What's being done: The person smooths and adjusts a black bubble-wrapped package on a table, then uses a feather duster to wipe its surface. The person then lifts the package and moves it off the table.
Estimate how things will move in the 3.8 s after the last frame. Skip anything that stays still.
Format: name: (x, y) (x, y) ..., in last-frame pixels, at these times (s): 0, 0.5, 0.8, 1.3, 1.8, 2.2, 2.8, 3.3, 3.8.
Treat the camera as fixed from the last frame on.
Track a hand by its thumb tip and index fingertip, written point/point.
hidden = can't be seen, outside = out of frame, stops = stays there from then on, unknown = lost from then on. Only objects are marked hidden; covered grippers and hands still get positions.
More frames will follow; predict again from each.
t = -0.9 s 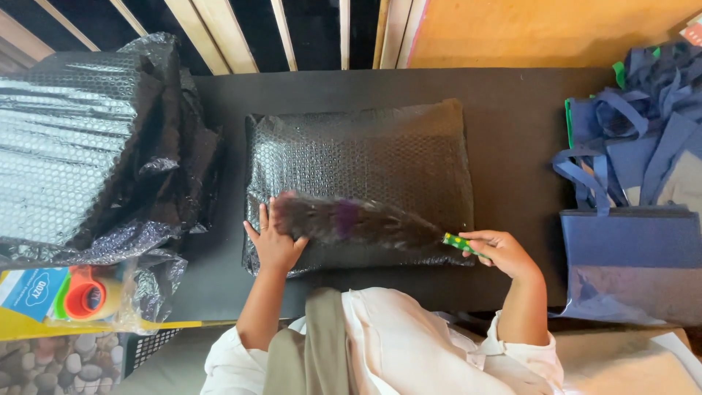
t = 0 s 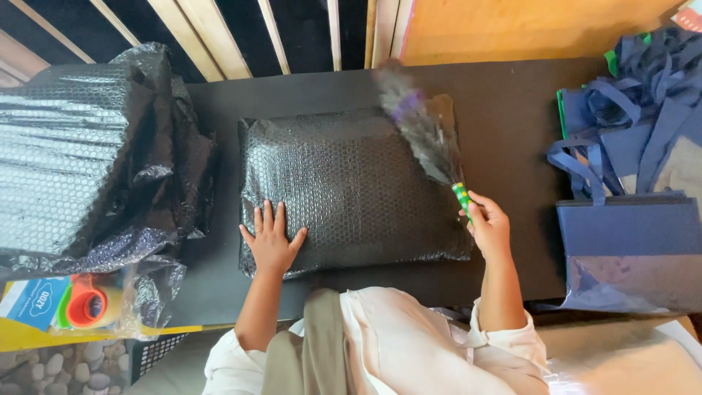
black bubble-wrapped package: (355, 187) (355, 187) (355, 187) (355, 187) (355, 187) (355, 187) (373, 199) (304, 267) outside
feather duster with green handle: (426, 140) (416, 200) (480, 145) (424, 172) (399, 239) (513, 145) (512, 151) hidden hidden
left hand: (305, 230)/(281, 204) (305, 231)/(282, 204) (306, 229)/(282, 204) (306, 230)/(282, 205) (304, 232)/(281, 205) (301, 228)/(249, 206) (291, 262)/(267, 256) outside outside
right hand: (471, 206)/(469, 193) (503, 239)/(496, 229) (521, 227)/(520, 214) (505, 240)/(500, 227) (500, 261)/(492, 251) (545, 220)/(544, 212) (475, 198)/(478, 188) (411, 243)/(404, 216) outside/(193, 394)

